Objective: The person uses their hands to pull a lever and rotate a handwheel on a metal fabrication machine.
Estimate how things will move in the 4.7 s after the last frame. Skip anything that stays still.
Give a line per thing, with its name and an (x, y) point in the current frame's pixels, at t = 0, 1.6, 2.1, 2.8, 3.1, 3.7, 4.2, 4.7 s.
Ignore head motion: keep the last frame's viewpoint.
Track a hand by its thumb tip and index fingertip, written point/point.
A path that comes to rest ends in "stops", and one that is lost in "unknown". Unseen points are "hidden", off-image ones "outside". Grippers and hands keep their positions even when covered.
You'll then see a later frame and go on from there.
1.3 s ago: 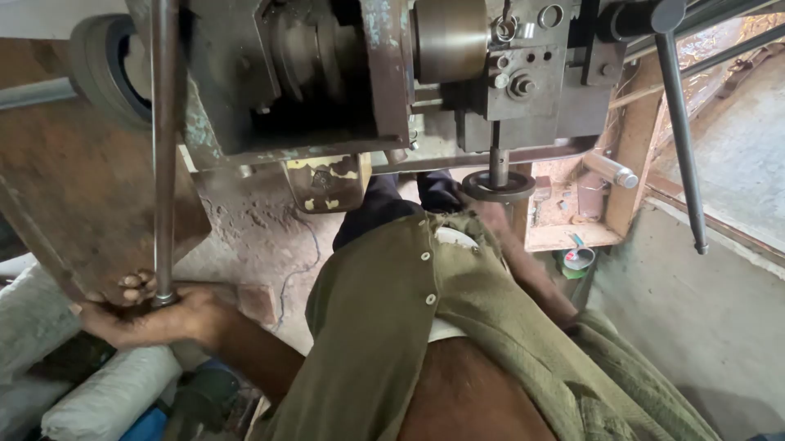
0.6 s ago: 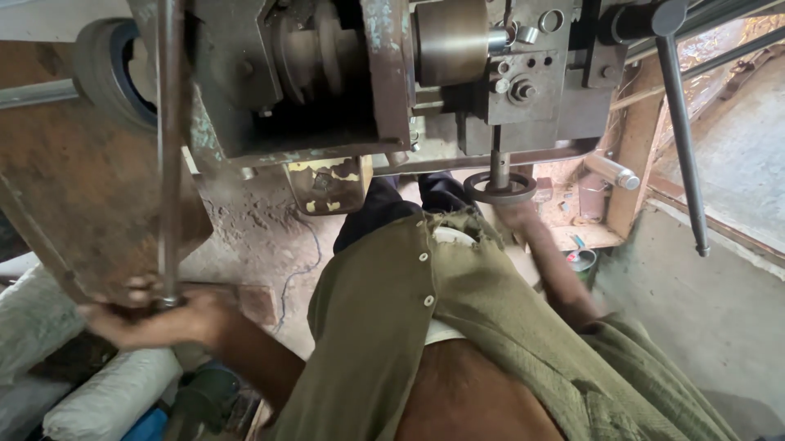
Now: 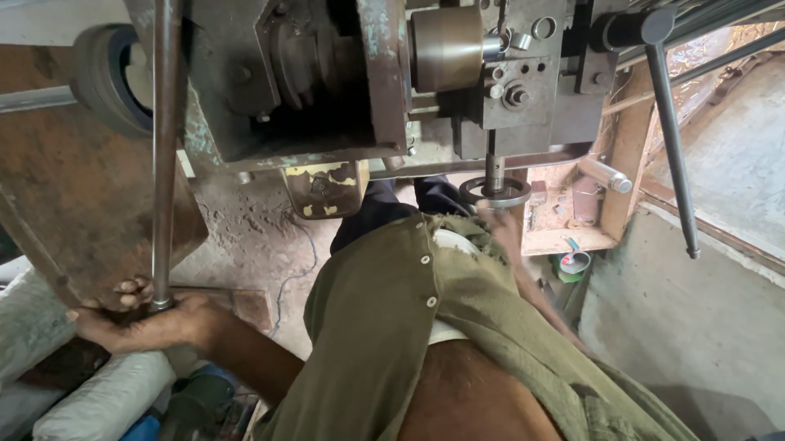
long steel lever: (166, 153) hidden hidden (143, 146) (157, 132) (154, 137) stops
dark metal handwheel: (494, 191) (427, 200) (488, 192) (494, 188) (494, 188) (487, 189) stops
left hand: (87, 329)/(107, 300) (189, 270)/(151, 253) unknown
right hand: (482, 201)/(478, 198) (430, 206)/(426, 187) (473, 199)/(475, 182) (547, 181)/(513, 188) (509, 189)/(495, 198) (458, 201)/(453, 198) (481, 209)/(474, 195) (512, 193)/(494, 196)

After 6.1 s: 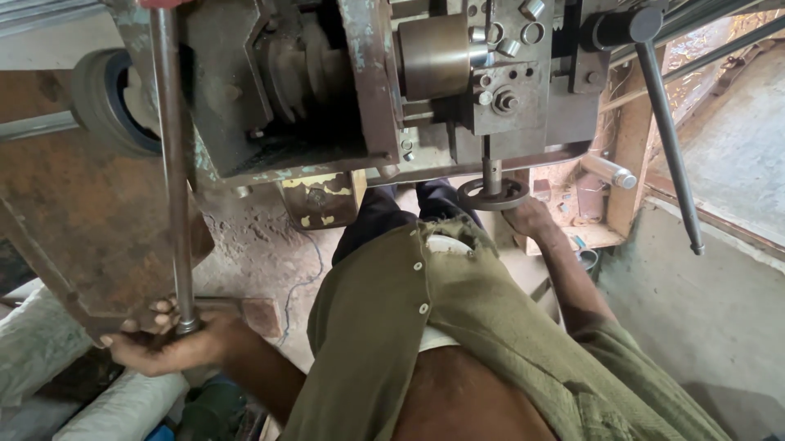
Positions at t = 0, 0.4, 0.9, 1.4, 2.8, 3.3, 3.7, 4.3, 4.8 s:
left hand: (99, 345)/(127, 325) (80, 343)/(113, 324) (79, 343)/(108, 323) (83, 341)/(111, 325) (85, 344)/(109, 322) (81, 341)/(111, 320) (82, 344)/(113, 322) (150, 321)/(111, 335) (80, 347)/(105, 326)
right hand: (494, 199)/(482, 193) (507, 209)/(502, 203) (543, 188)/(508, 194) (523, 190)/(501, 201) (469, 212)/(470, 196) (548, 182)/(509, 193) (468, 201)/(463, 197) (478, 206)/(467, 196) (504, 210)/(498, 197)

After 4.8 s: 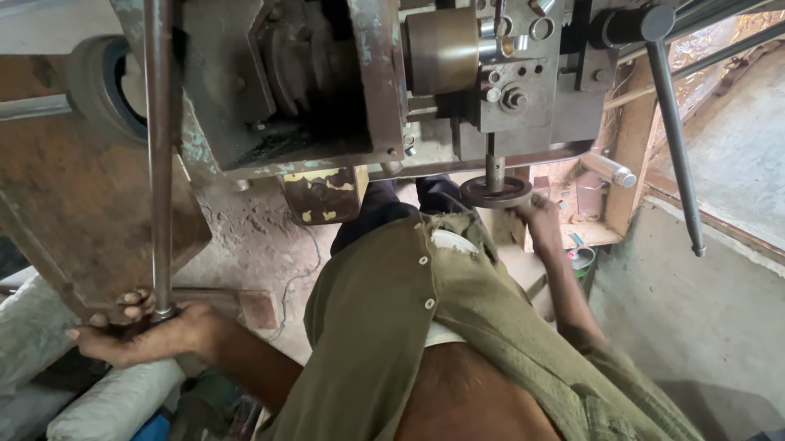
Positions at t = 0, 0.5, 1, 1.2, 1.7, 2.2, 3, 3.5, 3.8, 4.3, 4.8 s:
left hand: (78, 341)/(104, 320) (76, 339)/(110, 320) (77, 341)/(109, 321) (81, 341)/(110, 317) (83, 336)/(111, 317) (79, 340)/(98, 313) (84, 352)/(97, 319) (100, 362)/(106, 318) (99, 354)/(104, 318) (122, 345)/(76, 341) (77, 345)/(102, 319)
right hand: (507, 207)/(501, 194) (541, 188)/(509, 190) (552, 181)/(515, 190) (500, 195)/(491, 205) (466, 217)/(464, 213) (473, 209)/(476, 196) (551, 185)/(507, 189) (446, 196)/(461, 190) (507, 219)/(499, 219) (469, 201)/(462, 194) (477, 211)/(476, 204)

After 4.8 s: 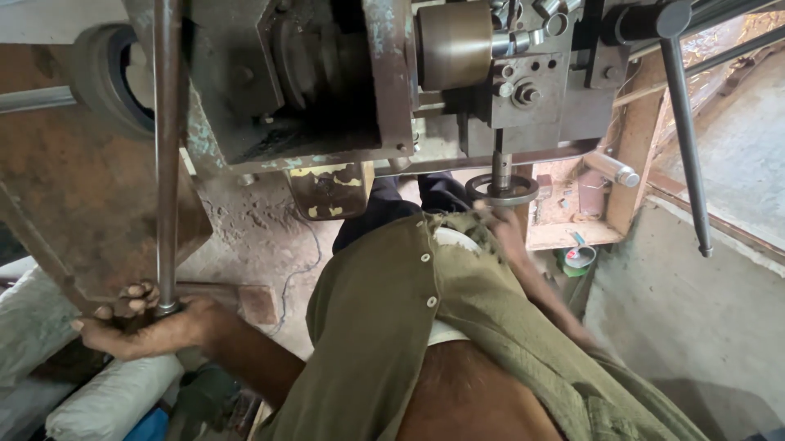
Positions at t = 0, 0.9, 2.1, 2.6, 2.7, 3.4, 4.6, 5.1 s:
left hand: (79, 334)/(104, 309) (100, 345)/(110, 307) (78, 332)/(107, 313) (106, 343)/(82, 312) (99, 345)/(84, 309) (150, 310)/(88, 321) (88, 340)/(96, 311) (105, 348)/(98, 307)
right hand: (481, 206)/(480, 200) (490, 196)/(487, 202) (492, 193)/(489, 183) (556, 185)/(516, 191) (557, 185)/(517, 194) (520, 194)/(512, 196) (533, 190)/(505, 200) (557, 182)/(519, 199)

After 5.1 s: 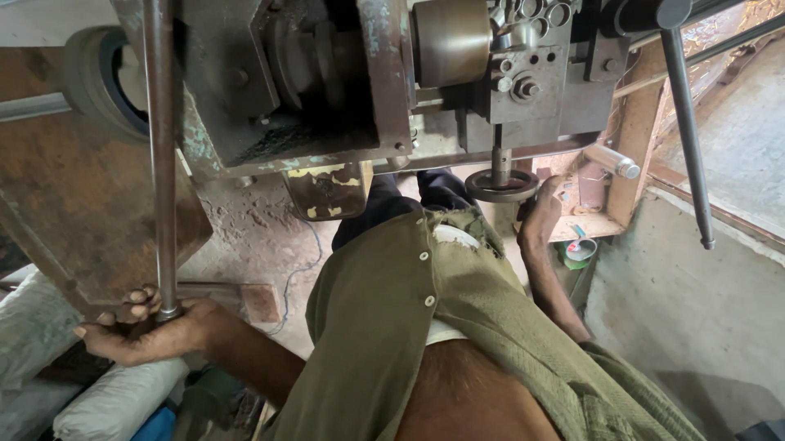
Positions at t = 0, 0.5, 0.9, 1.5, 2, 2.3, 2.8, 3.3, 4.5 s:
left hand: (106, 352)/(99, 312) (126, 342)/(83, 323) (163, 303)/(114, 332) (79, 344)/(105, 314) (90, 347)/(89, 312) (101, 351)/(89, 318) (179, 313)/(97, 331) (89, 342)/(87, 320) (94, 348)/(86, 316)
right hand: (559, 179)/(520, 196) (521, 196)/(513, 192) (496, 190)/(486, 187) (472, 200)/(470, 190) (558, 180)/(518, 189) (540, 183)/(509, 190) (510, 208)/(502, 210) (465, 195)/(473, 185) (559, 177)/(518, 185)

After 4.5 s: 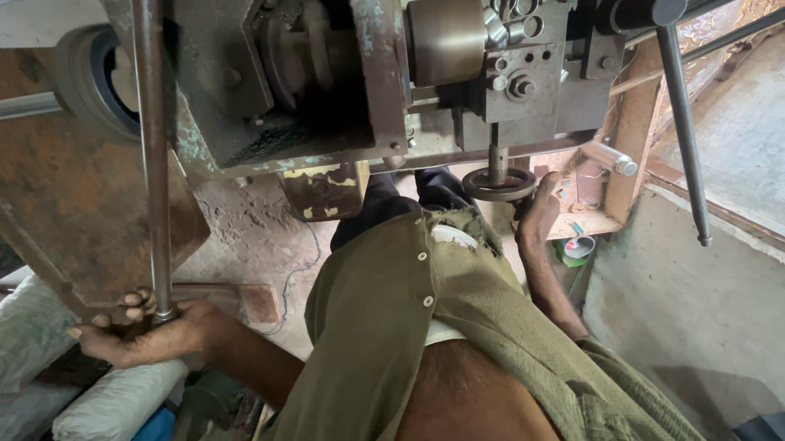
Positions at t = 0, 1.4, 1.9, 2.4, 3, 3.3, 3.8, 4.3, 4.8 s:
long steel lever: (155, 156) (158, 152) (157, 151) (155, 154) (163, 154) (174, 157) (158, 154) stops
left hand: (93, 350)/(85, 317) (83, 338)/(97, 312) (99, 343)/(95, 312) (85, 342)/(108, 316) (147, 311)/(88, 326) (161, 288)/(109, 331) (86, 338)/(111, 313) (90, 347)/(100, 315) (96, 350)/(92, 314)
right hand: (558, 176)/(518, 184) (515, 195)/(507, 187) (544, 181)/(511, 178) (555, 175)/(515, 184) (513, 213)/(498, 217) (498, 190)/(482, 182) (490, 190)/(491, 182) (551, 181)/(515, 184) (542, 182)/(513, 189)

